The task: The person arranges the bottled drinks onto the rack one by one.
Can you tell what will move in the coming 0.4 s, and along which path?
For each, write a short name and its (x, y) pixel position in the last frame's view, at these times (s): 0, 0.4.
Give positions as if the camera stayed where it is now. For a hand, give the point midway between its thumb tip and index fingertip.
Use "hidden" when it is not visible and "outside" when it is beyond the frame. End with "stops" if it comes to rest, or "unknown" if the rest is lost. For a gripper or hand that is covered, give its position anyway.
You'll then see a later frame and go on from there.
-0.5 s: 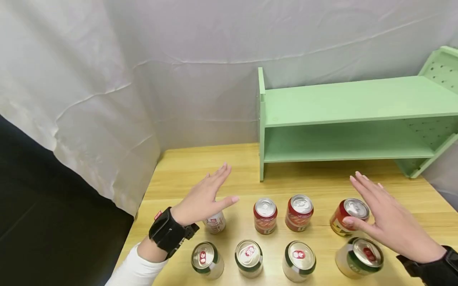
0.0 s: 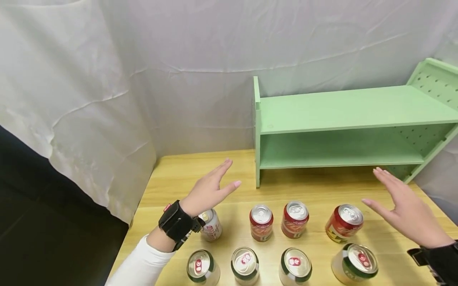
left hand: (237, 170) (246, 161)
right hand: (370, 184) (390, 174)

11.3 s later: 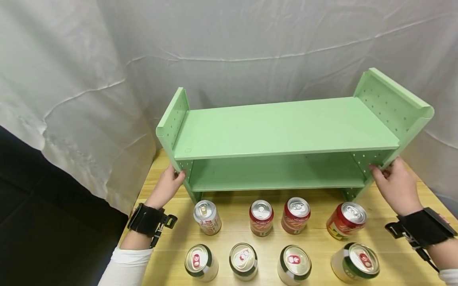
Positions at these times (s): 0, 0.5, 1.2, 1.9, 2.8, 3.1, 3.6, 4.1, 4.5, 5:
red cola can with yellow and black pattern: (346, 222) (346, 222) (346, 222) (346, 220) (346, 221) (346, 222) (349, 219) (355, 215) (359, 214) (364, 214)
left hand: (186, 165) (184, 153) (183, 150) (182, 151) stops
right hand: (376, 162) (389, 171) (350, 212) (345, 214) (345, 216) (346, 217) (348, 213) (354, 208) (357, 209) (358, 207)

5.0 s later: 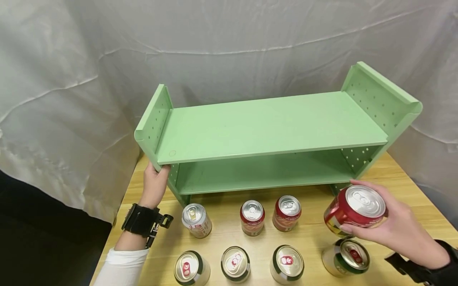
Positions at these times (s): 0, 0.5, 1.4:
red cola can with yellow and black pattern: (355, 212) (371, 183) (385, 124)
right hand: (350, 205) (368, 177) (385, 110)

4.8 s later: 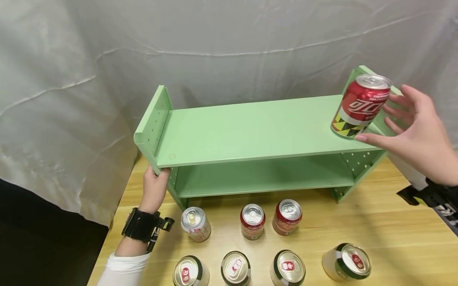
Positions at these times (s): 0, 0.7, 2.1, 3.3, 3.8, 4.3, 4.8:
right hand: (384, 113) (381, 152) (307, 180) (288, 211) (286, 214) (286, 215) (285, 217)

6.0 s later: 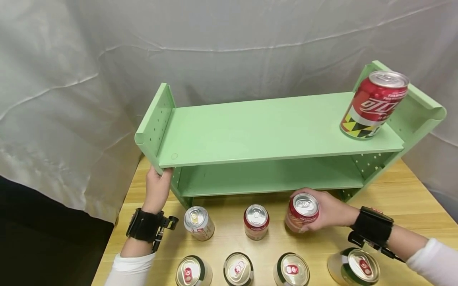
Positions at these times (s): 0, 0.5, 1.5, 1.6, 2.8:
red cola can with maroon and white band: (301, 214) (308, 204) (325, 199) (329, 196) (321, 143)
right hand: (299, 214) (306, 204) (320, 198) (323, 195) (316, 139)

